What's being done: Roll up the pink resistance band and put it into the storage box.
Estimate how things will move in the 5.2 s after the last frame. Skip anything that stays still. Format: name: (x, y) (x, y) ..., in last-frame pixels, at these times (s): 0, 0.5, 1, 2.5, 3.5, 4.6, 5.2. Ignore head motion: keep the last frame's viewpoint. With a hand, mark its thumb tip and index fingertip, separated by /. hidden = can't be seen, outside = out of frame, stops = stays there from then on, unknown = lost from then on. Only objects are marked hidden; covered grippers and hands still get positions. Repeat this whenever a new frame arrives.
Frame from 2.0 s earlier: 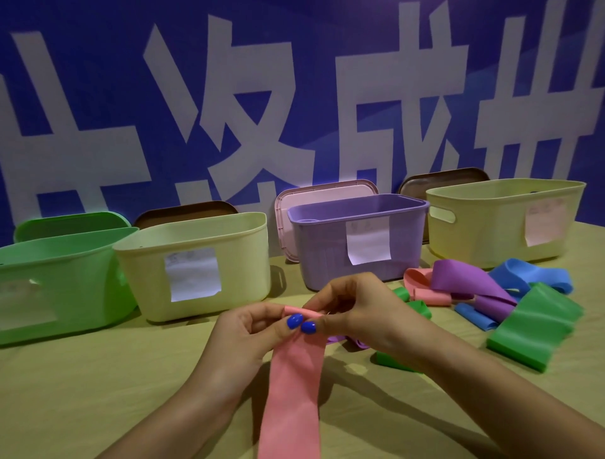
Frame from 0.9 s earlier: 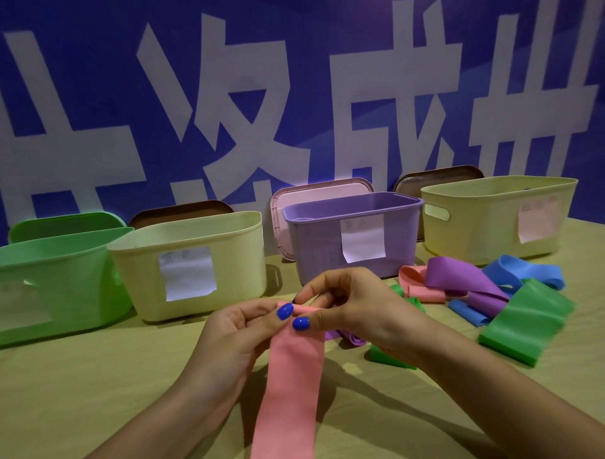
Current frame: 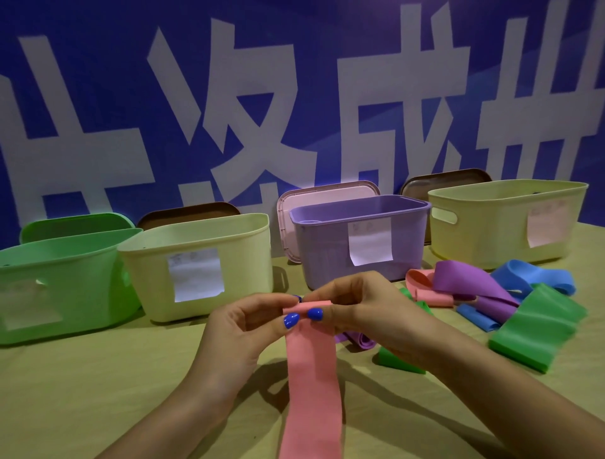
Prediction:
pink resistance band: (313, 374) (308, 373) (298, 371) (285, 357) (291, 335) (285, 343) (282, 345)
left hand: (300, 324)/(302, 301) (300, 327)/(306, 307) (313, 336)/(298, 295) (312, 353)/(335, 332) (294, 311)/(302, 325) (300, 316)/(307, 319) (299, 336)/(312, 328)
right hand: (307, 310)/(296, 306) (299, 312)/(291, 311) (317, 307)/(295, 311) (309, 313)/(301, 308) (320, 329)/(309, 314) (294, 312)/(278, 318) (308, 322)/(308, 312)

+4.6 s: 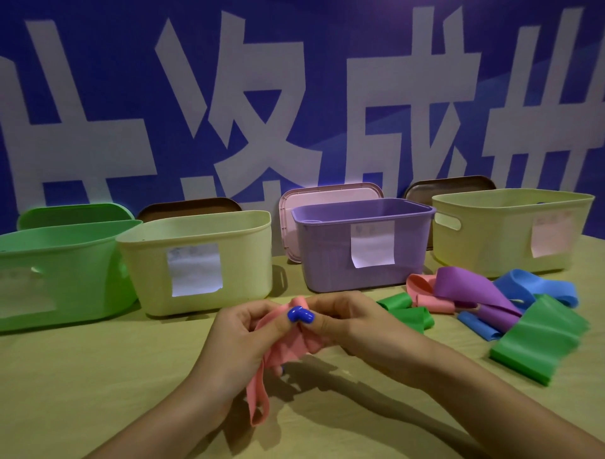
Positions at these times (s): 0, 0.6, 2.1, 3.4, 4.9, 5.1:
pink resistance band: (284, 343) (280, 345) (274, 350) (310, 332) (303, 312) (309, 309)
left hand: (301, 316)/(307, 320) (298, 336)/(312, 329) (291, 332)/(315, 318) (311, 343)/(305, 298) (306, 343)/(297, 288) (305, 330)/(297, 273)
right hand: (294, 312)/(277, 318) (308, 323)/(309, 313) (290, 310)/(271, 298) (287, 341)/(302, 314) (288, 317)/(304, 308) (291, 313)/(299, 303)

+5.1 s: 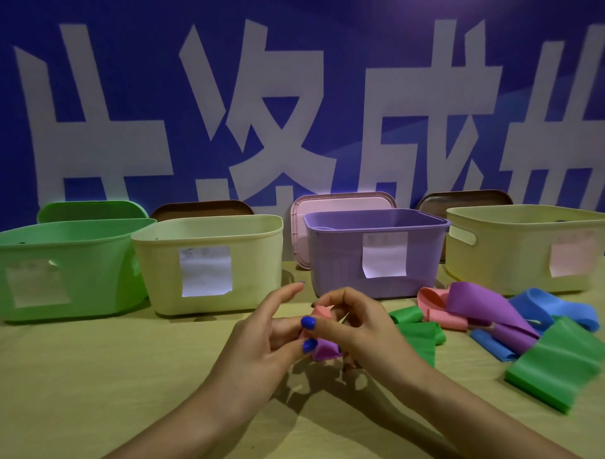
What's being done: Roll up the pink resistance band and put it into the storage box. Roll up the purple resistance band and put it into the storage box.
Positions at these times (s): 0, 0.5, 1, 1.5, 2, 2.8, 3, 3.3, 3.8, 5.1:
pink resistance band: (320, 318) (328, 320) (335, 316) (331, 313) (313, 319) (521, 208) (517, 213) hidden hidden hidden
purple resistance band: (327, 349) (327, 349) (327, 349) (327, 349) (327, 349) (327, 349) (327, 349) (327, 349) (322, 343) (336, 365)
left hand: (314, 339)/(309, 281) (321, 344)/(299, 262) (321, 334)/(309, 269) (320, 333)/(312, 271) (311, 335)/(312, 312) (309, 369)/(333, 336) (313, 371)/(334, 352) (316, 366)/(331, 350) (323, 352)/(324, 311) (330, 345)/(325, 325)
right hand: (302, 321)/(309, 312) (308, 325)/(318, 327) (307, 314)/(328, 318) (309, 313)/(322, 320) (313, 315)/(303, 302) (524, 202)/(528, 198) (524, 212)/(529, 201) (482, 203)/(515, 180) (319, 322)/(310, 292) (311, 295)/(301, 329)

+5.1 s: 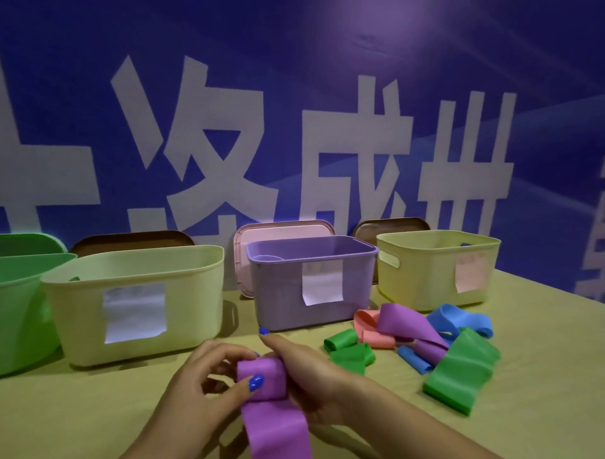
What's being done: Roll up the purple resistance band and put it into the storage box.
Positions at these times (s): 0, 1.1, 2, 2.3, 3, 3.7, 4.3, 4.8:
purple resistance band: (270, 402) (257, 414) (253, 444) (248, 430) (246, 408) (249, 425) (256, 434) (257, 431)
left hand: (265, 382)/(261, 361) (219, 348)/(224, 344) (242, 363)/(246, 358) (242, 353)/(257, 357) (241, 348)/(255, 361) (243, 354)/(244, 375) (250, 364)/(252, 379) (248, 377)/(253, 364)
right hand: (249, 330)/(240, 366) (224, 391)/(224, 376) (239, 359)/(239, 346) (246, 347)/(239, 358) (237, 349)/(235, 360) (248, 349)/(241, 375) (253, 355)/(247, 371) (257, 357)/(248, 364)

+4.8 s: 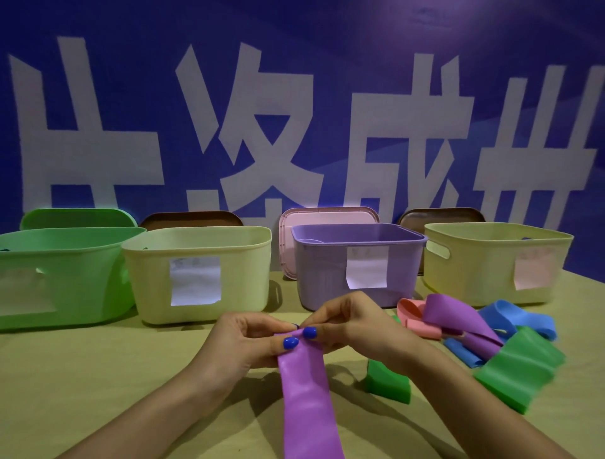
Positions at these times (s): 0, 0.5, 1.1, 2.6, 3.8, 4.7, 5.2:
left hand: (298, 346)/(302, 334) (296, 351)/(300, 339) (296, 356)/(306, 331) (296, 346)/(296, 328) (289, 348)/(290, 333) (286, 352)/(288, 330) (287, 356)/(292, 339)
right hand: (305, 330)/(297, 335) (307, 337)/(300, 338) (307, 336)/(305, 335) (297, 330)/(301, 330) (294, 333)/(283, 328) (293, 325)/(287, 321) (297, 341)/(289, 328)

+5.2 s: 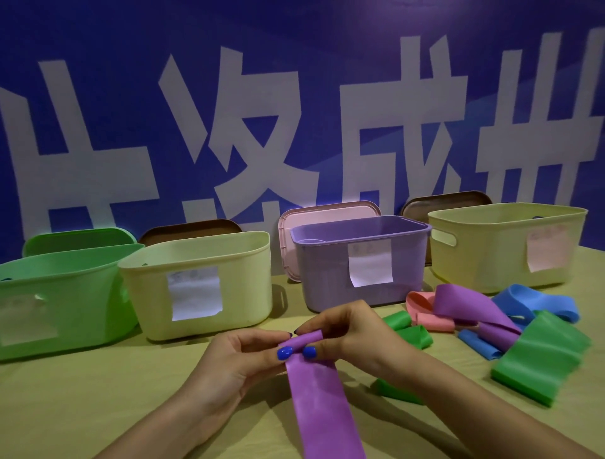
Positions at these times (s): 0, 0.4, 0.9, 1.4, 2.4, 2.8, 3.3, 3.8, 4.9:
purple resistance band: (320, 393) (321, 387) (314, 388) (313, 399) (316, 403) (311, 400) (311, 395) (309, 391) (299, 396)
left hand: (290, 365)/(295, 346) (287, 357)/(288, 336) (291, 330)/(293, 343) (287, 326)/(299, 366) (290, 332)/(304, 366) (285, 336)/(299, 343) (294, 352)/(291, 332) (288, 351)/(291, 329) (291, 347)/(297, 327)
right hand: (301, 348)/(292, 335) (302, 333)/(295, 317) (298, 318)/(305, 343) (295, 336)/(297, 355) (303, 346)/(297, 361) (303, 348)/(293, 349) (299, 339)/(290, 334) (297, 333)/(286, 332) (300, 338)/(286, 324)

